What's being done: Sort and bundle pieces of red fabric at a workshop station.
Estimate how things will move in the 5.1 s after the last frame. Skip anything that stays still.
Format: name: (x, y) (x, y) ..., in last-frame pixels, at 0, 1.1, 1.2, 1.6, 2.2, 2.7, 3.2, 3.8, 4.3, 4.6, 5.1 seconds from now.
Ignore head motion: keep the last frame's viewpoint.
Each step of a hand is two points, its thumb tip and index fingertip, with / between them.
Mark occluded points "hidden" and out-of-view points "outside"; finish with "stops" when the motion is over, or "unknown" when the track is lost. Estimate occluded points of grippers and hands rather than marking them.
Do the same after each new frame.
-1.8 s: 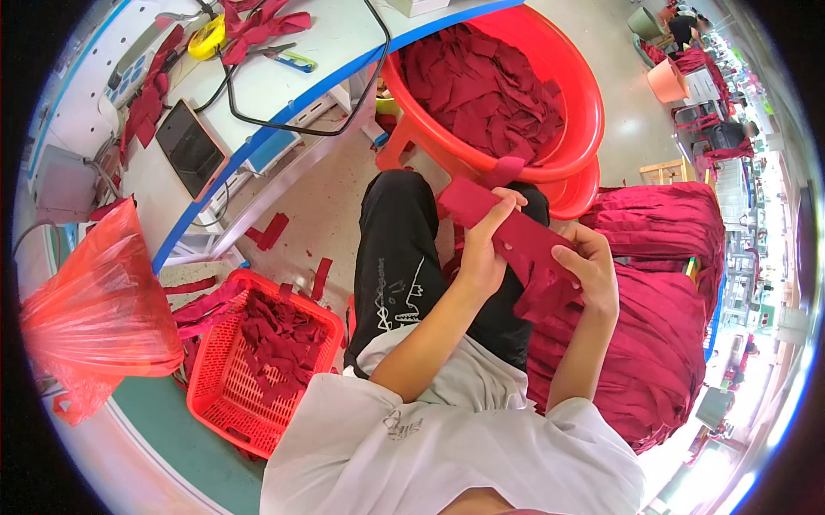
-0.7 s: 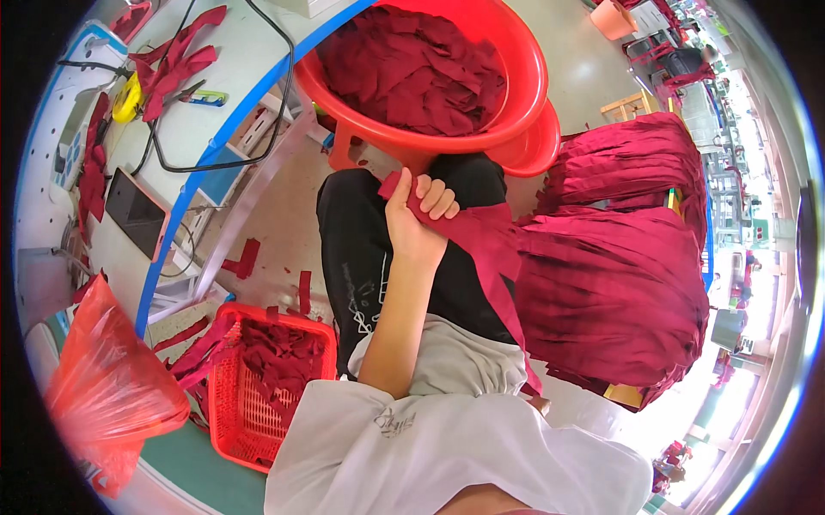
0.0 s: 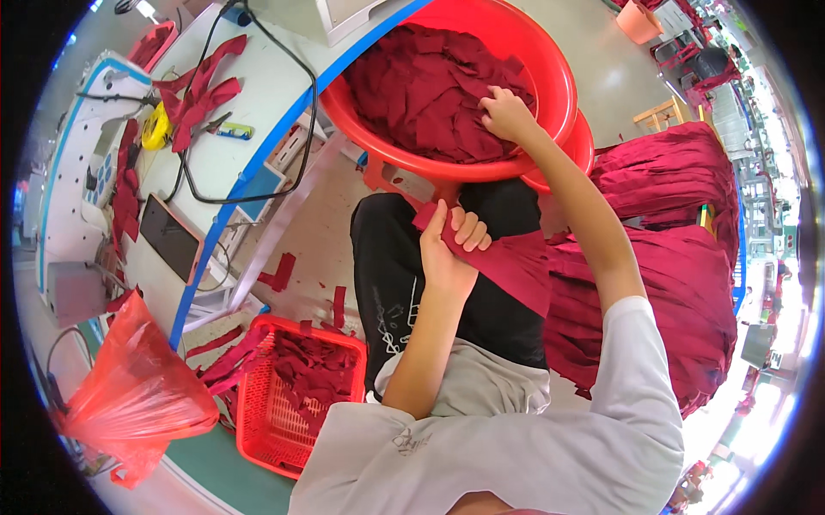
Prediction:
bundle of red fabric strips: (496, 257) (505, 256) (502, 251) (498, 256) (513, 263) (523, 254) (519, 260) (502, 253) (505, 252) (511, 250) (514, 254)
red fabric strip: (487, 113) (702, 249) (655, 256) (525, 261) (655, 183) (639, 183) (510, 263) (488, 259) (510, 230) (529, 254) (525, 257)
left hand: (443, 201)/(453, 229) (462, 199)/(490, 215) (465, 199)/(509, 205) (468, 204)/(493, 218) (474, 203)/(485, 231) (473, 222)/(549, 210) (503, 220)/(515, 243) (506, 222)/(513, 226) (484, 219)/(519, 228) (498, 217)/(515, 214) (508, 223)/(513, 219)
right hand: (488, 114)/(486, 102) (779, 275)/(780, 265) (741, 330)/(724, 342) (566, 330)/(553, 324) (715, 278)/(723, 184) (748, 345)/(780, 206) (555, 305)/(554, 289) (513, 268)/(528, 262) (546, 248)/(540, 236) (559, 284)/(553, 281) (562, 274)/(564, 278)

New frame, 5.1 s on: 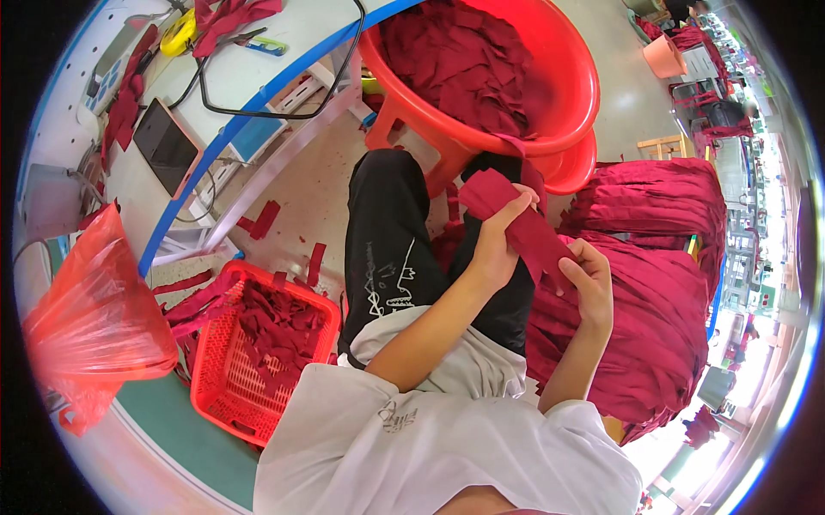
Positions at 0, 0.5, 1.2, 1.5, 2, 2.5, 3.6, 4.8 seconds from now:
red fabric strip: (531, 234) (525, 234) (518, 278) hidden hidden hidden hidden hidden
red fabric strip: hidden hidden hidden hidden (531, 114) (578, 83) (515, 220) (508, 220)
left hand: (522, 198)/(526, 195) (501, 186)/(533, 198) (476, 163)/(477, 191) (477, 166)/(480, 194) (479, 171)/(480, 199) (479, 171)/(480, 197) (488, 181)/(508, 184) (493, 185)/(507, 190)
right hand: (563, 258)/(565, 263) (538, 268)/(540, 265) (534, 381)/(534, 383) (561, 246)/(565, 243) (531, 128)/(529, 124) (616, 90)/(598, 93) (511, 216)/(516, 194) (544, 236)/(542, 226)

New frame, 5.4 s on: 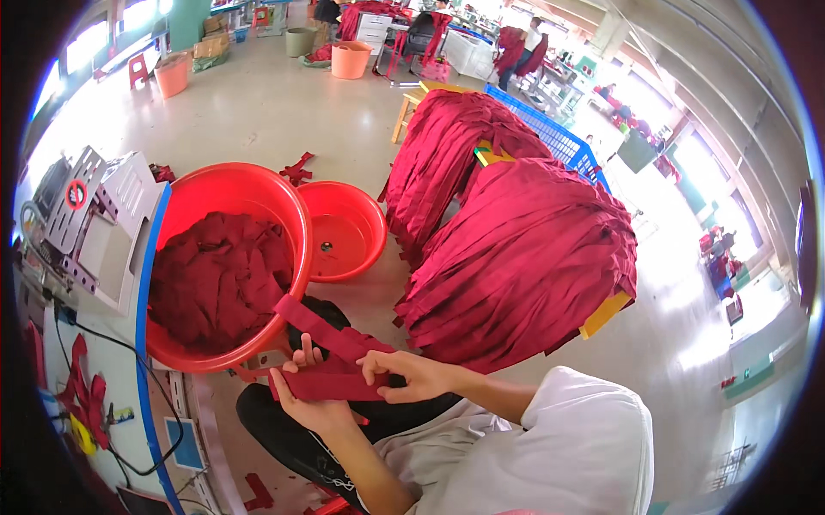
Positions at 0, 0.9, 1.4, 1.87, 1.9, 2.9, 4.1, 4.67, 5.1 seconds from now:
bundle of red fabric strips: (342, 376) (349, 371) (348, 369) (339, 370) (338, 371) (346, 367) (330, 369) (316, 367) (324, 375)
red fabric strip: (335, 384) (400, 388) hidden hidden hidden hidden hidden hidden hidden
red fabric strip: hidden hidden hidden (244, 287) (244, 284) (215, 274) (321, 362) (312, 362) (326, 381)
left hand: (271, 371)/(291, 370) (265, 368)/(278, 385) (262, 371)/(277, 387) unknown
right hand: (382, 396)/(367, 377) (519, 407)/(522, 406) (267, 284)/(261, 275) (259, 299)/(254, 291) (256, 296)/(252, 290) (249, 215)/(224, 205) (344, 353)/(332, 341) (335, 345)/(339, 347) (359, 383)/(361, 375)

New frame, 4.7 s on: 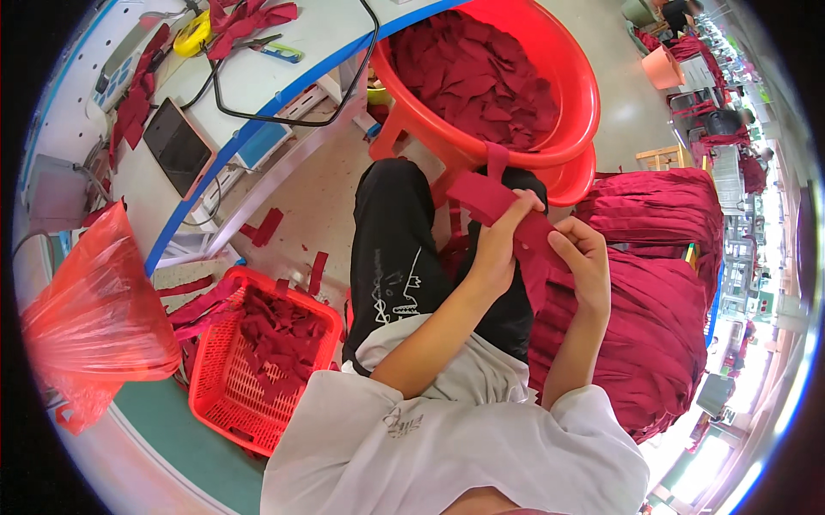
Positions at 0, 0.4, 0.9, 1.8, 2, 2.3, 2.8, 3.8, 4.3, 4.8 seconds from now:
bundle of red fabric strips: (522, 229) (513, 239) (527, 250) (520, 251) (518, 248) (529, 248) (522, 245) (527, 245) (524, 250) (524, 236)
red fabric strip: (522, 221) (509, 245) (533, 285) (529, 299) hidden hidden hidden hidden hidden hidden
red fabric strip: hidden hidden hidden hidden hidden (486, 102) (531, 73) (509, 270) (497, 285) (519, 269)
left hand: (523, 194)/(533, 204) (485, 182)/(505, 209) (477, 174)/(485, 205) (483, 177)/(485, 205) (483, 177)/(486, 207) (489, 181)/(494, 210) (486, 182)/(491, 207) (504, 188)/(508, 216) (508, 194)/(504, 217) (520, 193)/(533, 217)
right hand: (553, 236)/(551, 240) (524, 276)/(526, 272) (545, 340)/(554, 332) (531, 312)/(527, 316) (553, 166)/(548, 166) (475, 95)/(471, 94) (574, 64)/(560, 51) (535, 341)/(539, 328) (640, 393)/(637, 395) (530, 391)/(532, 394)

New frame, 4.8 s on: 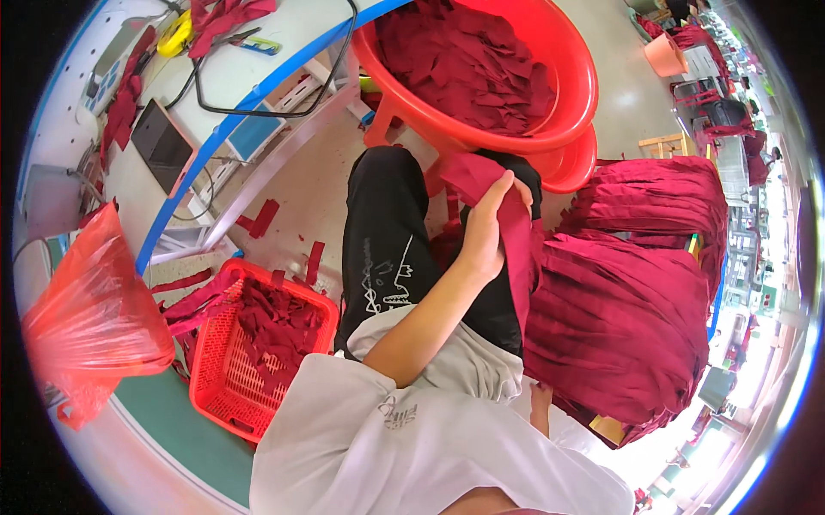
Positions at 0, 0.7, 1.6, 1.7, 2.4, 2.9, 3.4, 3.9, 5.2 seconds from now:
bundle of red fabric strips: (511, 221) (516, 210) (513, 216) (503, 220) (500, 222) (500, 222) (493, 221) (509, 222) (516, 233)
red fabric strip: (518, 257) (533, 235) (528, 234) (522, 234) hidden hidden hidden hidden hidden
red fabric strip: hidden hidden hidden hidden hidden hidden hidden (478, 75) (530, 250)
left hand: (504, 177)/(519, 201) (522, 187)/(532, 204) (501, 180)/(528, 201) (488, 177)/(504, 202) (482, 178)/(487, 203) (482, 179)/(487, 204) (478, 174)/(479, 200) (485, 175)/(483, 201) (500, 187)/(517, 205)
right hand: (535, 382)/(537, 385) (542, 255)/(547, 245) (568, 228)/(558, 236) (559, 228)/(554, 238) unknown

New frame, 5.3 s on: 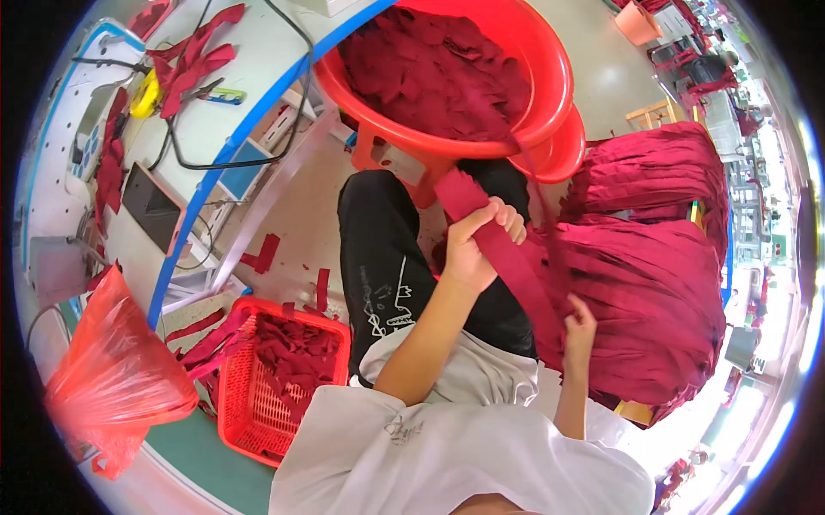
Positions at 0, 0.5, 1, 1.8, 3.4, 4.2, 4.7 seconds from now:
bundle of red fabric strips: (505, 242) (501, 240) (511, 234) (510, 231) (490, 232) (518, 267) (515, 268)
red fabric strip: (522, 277) (519, 253) (700, 145) (538, 267) (533, 261) (536, 170) hidden
left hand: (488, 201)/(495, 223) (486, 189)/(484, 218) (495, 192)/(540, 223) (532, 215)/(528, 232) (503, 194)/(505, 228) (467, 242)/(447, 258) (452, 254)/(436, 266)
right hand: (565, 321)/(568, 298) (571, 313)/(572, 292) (754, 363)/(793, 294) (578, 306)/(585, 288) (513, 373)/(510, 377) (549, 226)/(546, 222) (520, 347)/(515, 346)

